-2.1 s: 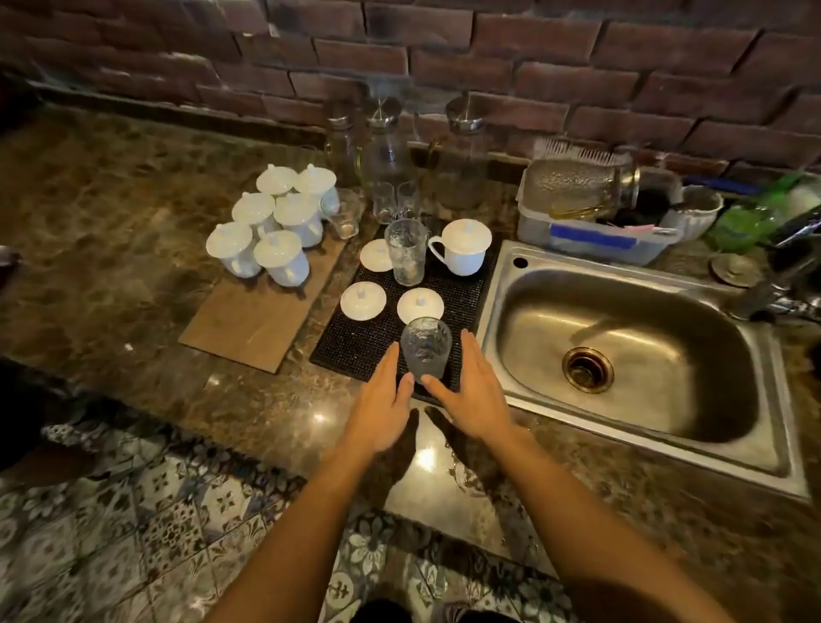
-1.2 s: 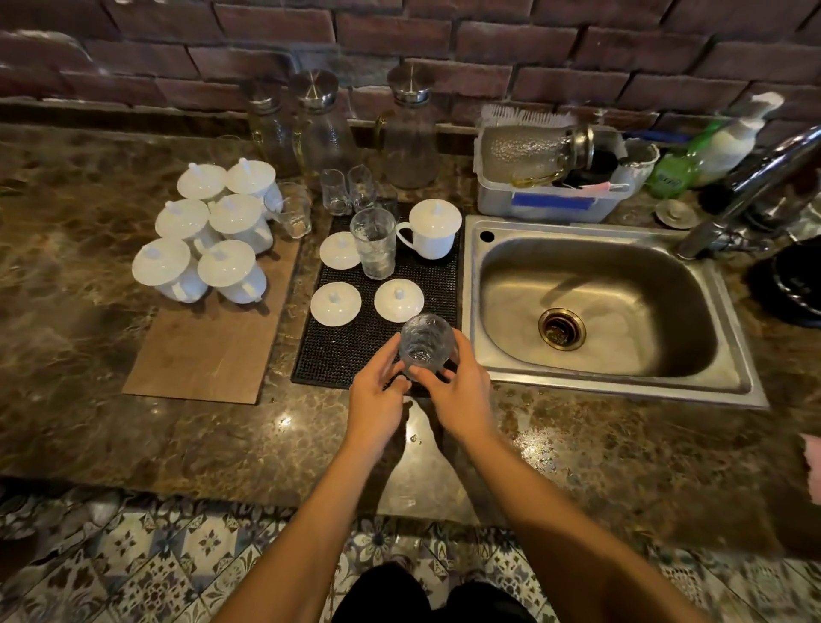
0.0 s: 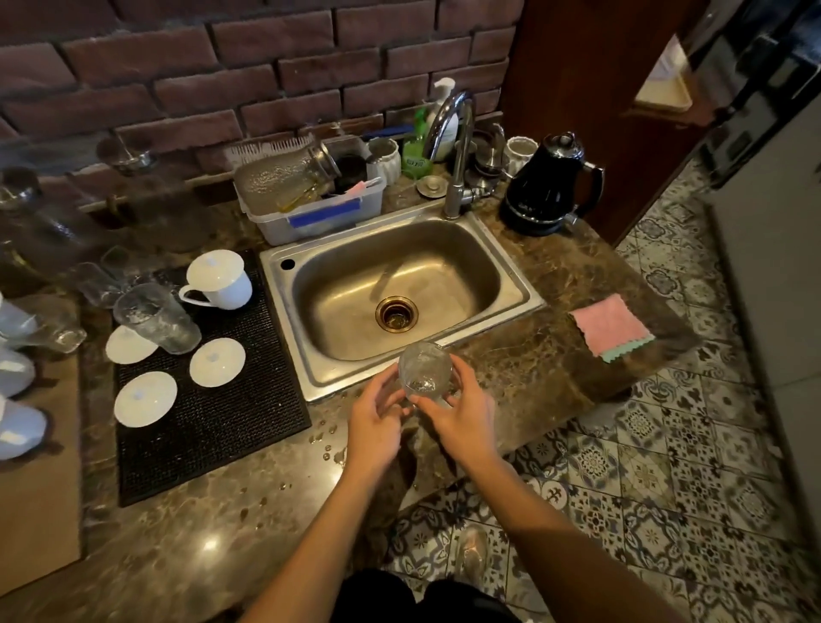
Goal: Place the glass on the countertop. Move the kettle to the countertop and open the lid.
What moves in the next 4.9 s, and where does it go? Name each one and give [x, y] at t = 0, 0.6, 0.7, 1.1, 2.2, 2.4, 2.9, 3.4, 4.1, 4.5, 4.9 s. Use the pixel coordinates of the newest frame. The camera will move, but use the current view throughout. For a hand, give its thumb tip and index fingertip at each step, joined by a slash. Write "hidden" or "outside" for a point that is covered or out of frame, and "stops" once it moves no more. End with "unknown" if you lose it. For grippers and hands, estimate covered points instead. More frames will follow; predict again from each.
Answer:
black gooseneck kettle: [546, 185] [546, 185] [546, 185] [546, 185] [546, 185] [546, 185] [546, 185] [546, 185] [546, 187] [549, 186] [566, 190]
round black kettle base: [535, 221] [535, 221] [535, 221] [535, 221] [535, 221] [535, 221] [535, 221] [535, 221] [535, 221] [548, 232] [563, 247]
left hand: [400, 407]/[402, 366] [413, 416]/[413, 375] [412, 416]/[412, 375] [405, 383]/[413, 370] [616, 279]/[575, 238] [617, 256]/[576, 221] [602, 210]/[562, 185] [564, 164]/[524, 175] [551, 185]/[525, 188] [554, 195]/[528, 190] [571, 202]/[541, 195]
right hand: [413, 401]/[443, 357] [421, 406]/[450, 362] [423, 405]/[450, 362] [424, 401]/[456, 350] [648, 278]/[668, 240] [639, 251]/[650, 218] [617, 208]/[619, 180] [592, 169]/[587, 183] [582, 160]/[589, 182] [588, 160]/[599, 179] [613, 159]/[619, 194]

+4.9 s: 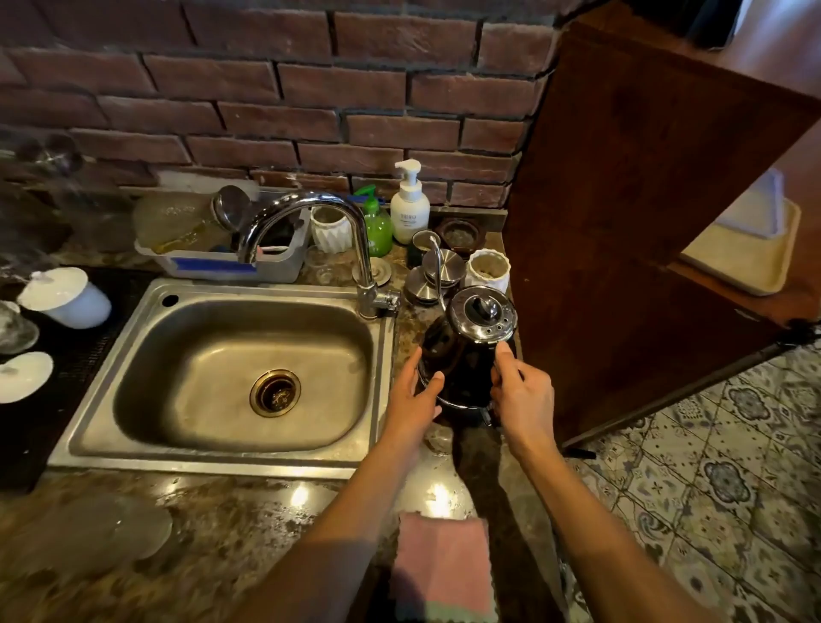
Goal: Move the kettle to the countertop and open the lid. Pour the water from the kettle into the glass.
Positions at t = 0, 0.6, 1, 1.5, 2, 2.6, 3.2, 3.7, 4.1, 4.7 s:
black gooseneck kettle: [470, 347] [472, 403] [457, 444] [372, 514] [228, 567] outside outside outside outside outside
round black kettle base: [464, 411] [462, 468] [447, 502] [426, 517] [405, 531] stops
left hand: [441, 371]/[419, 342] [435, 435]/[411, 389] [414, 492]/[395, 440] [329, 579]/[308, 521] outside/[160, 599] outside outside outside outside outside
right hand: [500, 342]/[495, 394] [513, 422]/[502, 487] [499, 488]/[495, 563] [396, 596]/outside outside outside outside outside outside outside

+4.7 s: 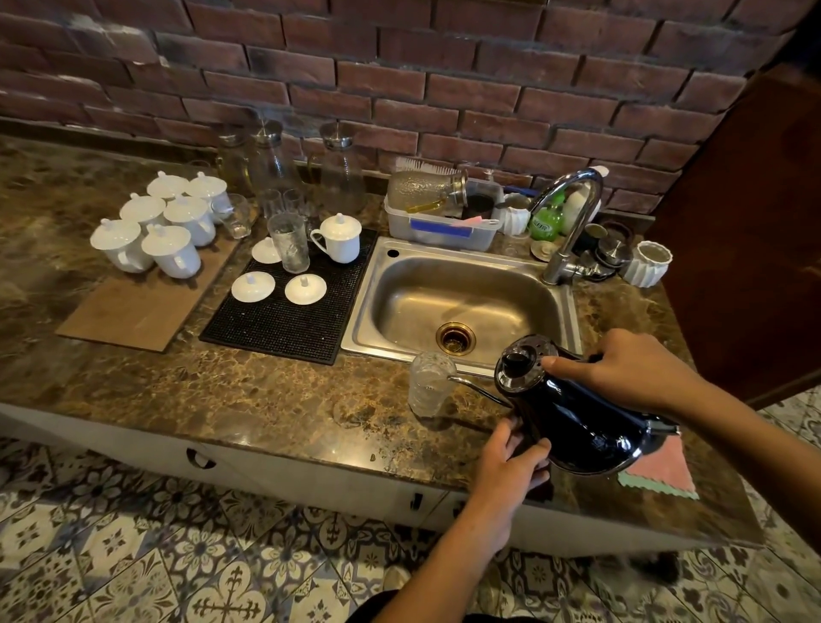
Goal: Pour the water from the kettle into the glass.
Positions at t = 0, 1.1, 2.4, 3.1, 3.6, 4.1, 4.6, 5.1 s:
black gooseneck kettle: [568, 410] [576, 397] [567, 380] [567, 380] [566, 380] [571, 383] [571, 365] [568, 360]
left hand: [548, 441]/[522, 413] [554, 433]/[523, 404] [549, 422]/[526, 390] [548, 422]/[524, 388] [548, 425]/[528, 389] [553, 428]/[529, 392] [552, 418]/[536, 387] [555, 412]/[536, 384]
right hand: [540, 359]/[609, 385] [538, 346]/[605, 369] [512, 334]/[581, 347] [510, 331]/[576, 342] [509, 333]/[576, 343] [511, 335]/[576, 345] [500, 326]/[570, 319] [493, 324]/[560, 307]

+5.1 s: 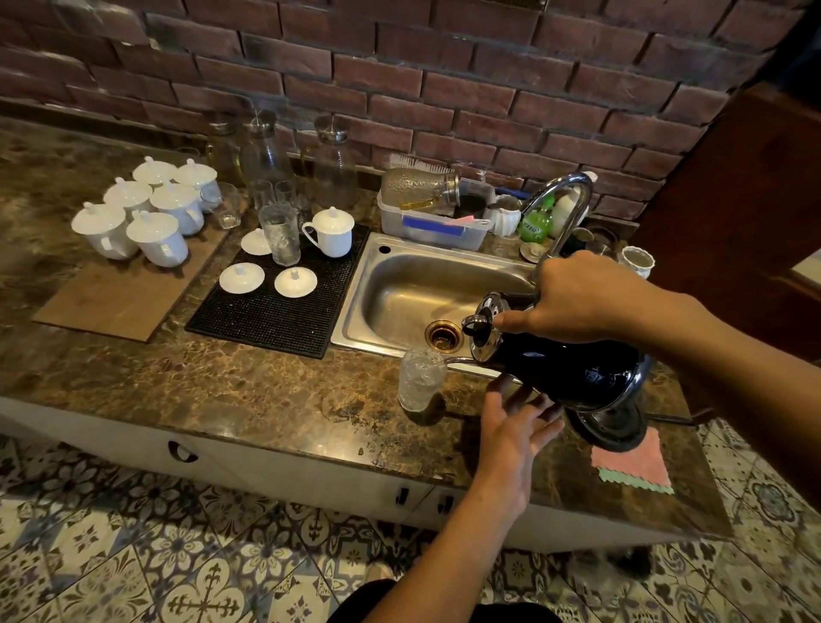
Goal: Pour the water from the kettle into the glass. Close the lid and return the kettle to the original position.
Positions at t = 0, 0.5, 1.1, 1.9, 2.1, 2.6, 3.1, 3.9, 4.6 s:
black gooseneck kettle: [558, 356] [556, 351] [551, 347] [561, 392] [563, 402] [546, 412] [538, 420] [525, 407] [529, 404]
left hand: [543, 407]/[525, 379] [542, 402]/[519, 374] [537, 399]/[514, 368] [538, 425]/[514, 393] [543, 430]/[516, 399] [535, 435]/[509, 402] [519, 441]/[499, 406] [513, 413]/[506, 378] [513, 405]/[519, 370]
right hand: [488, 319]/[552, 303] [479, 314]/[543, 296] [471, 310]/[534, 292] [529, 345]/[591, 364] [546, 351]/[605, 386] [563, 376]/[595, 417] [561, 391]/[594, 438] [561, 410]/[550, 444] [559, 413]/[542, 439]

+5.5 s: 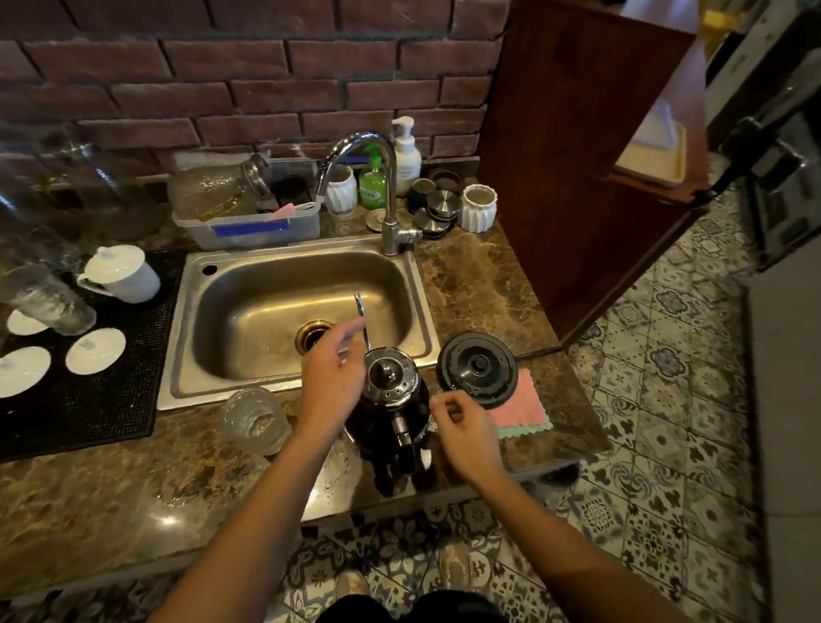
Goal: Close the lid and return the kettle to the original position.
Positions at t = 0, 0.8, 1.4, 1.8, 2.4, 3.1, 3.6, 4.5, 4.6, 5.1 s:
clear textured drinking glass: [257, 421] [257, 421] [257, 421] [257, 421] [257, 421] [257, 421] [261, 420] [172, 410] [145, 407] [63, 379]
round black kettle base: [477, 369] [476, 359] [480, 275] [478, 278] [485, 274] stops
left hand: [361, 337]/[367, 315] [467, 366]/[470, 357] [480, 277]/[466, 269] [482, 279]/[472, 275] [421, 241]/[414, 233] [221, 460]/[176, 411] [240, 448]/[221, 414] [144, 448]/[130, 404] [113, 444]/[103, 402] [22, 413]/[16, 370]
right hand: [435, 398]/[431, 409] [476, 361]/[475, 349] [480, 264]/[486, 259] [483, 272]/[492, 254] [415, 238]/[413, 224] [243, 432]/[252, 360] [240, 455]/[263, 393] [117, 447]/[165, 380] [82, 444]/[131, 377] [6, 414]/[52, 354]

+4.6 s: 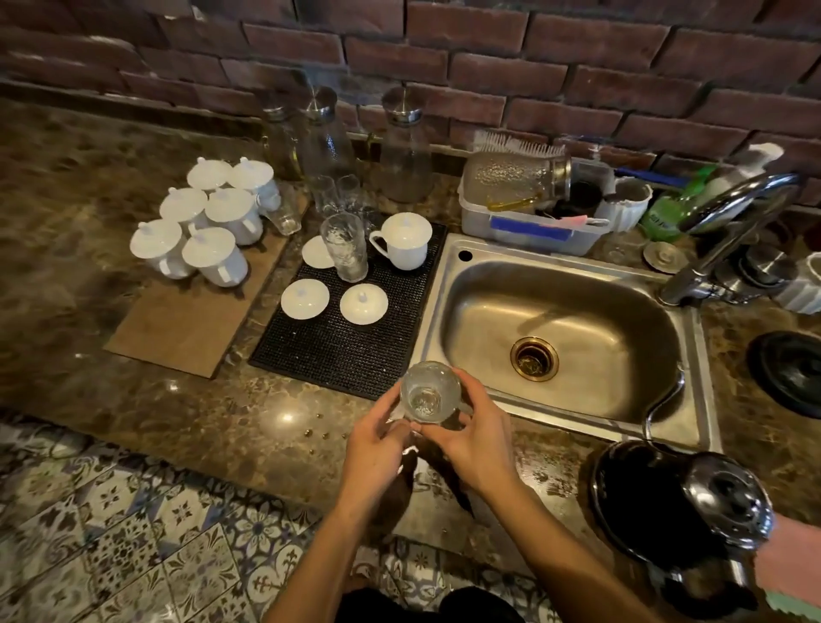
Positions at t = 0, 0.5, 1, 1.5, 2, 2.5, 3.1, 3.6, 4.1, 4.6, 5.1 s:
clear textured drinking glass: [430, 393] [364, 332] [363, 334] [363, 332] [362, 334] [364, 338] [364, 338] [364, 338] [364, 338] hidden hidden
black gooseneck kettle: [676, 507] [676, 507] [676, 507] [676, 507] [676, 507] [676, 507] [662, 500] [655, 495] [743, 461] outside outside
left hand: [412, 426]/[411, 380] [341, 356]/[348, 317] [340, 353]/[345, 314] [339, 350]/[345, 316] [335, 357]/[334, 331] [422, 439]/[432, 428] [619, 478]/[611, 472] [633, 490]/[636, 479] [705, 476]/[707, 433] outside outside
right hand: [406, 425]/[443, 368] [334, 355]/[373, 311] [333, 354]/[371, 316] [331, 348]/[369, 310] [332, 350]/[391, 309] [456, 401]/[491, 363] [777, 561]/[760, 548] [755, 550]/[698, 575] outside outside outside

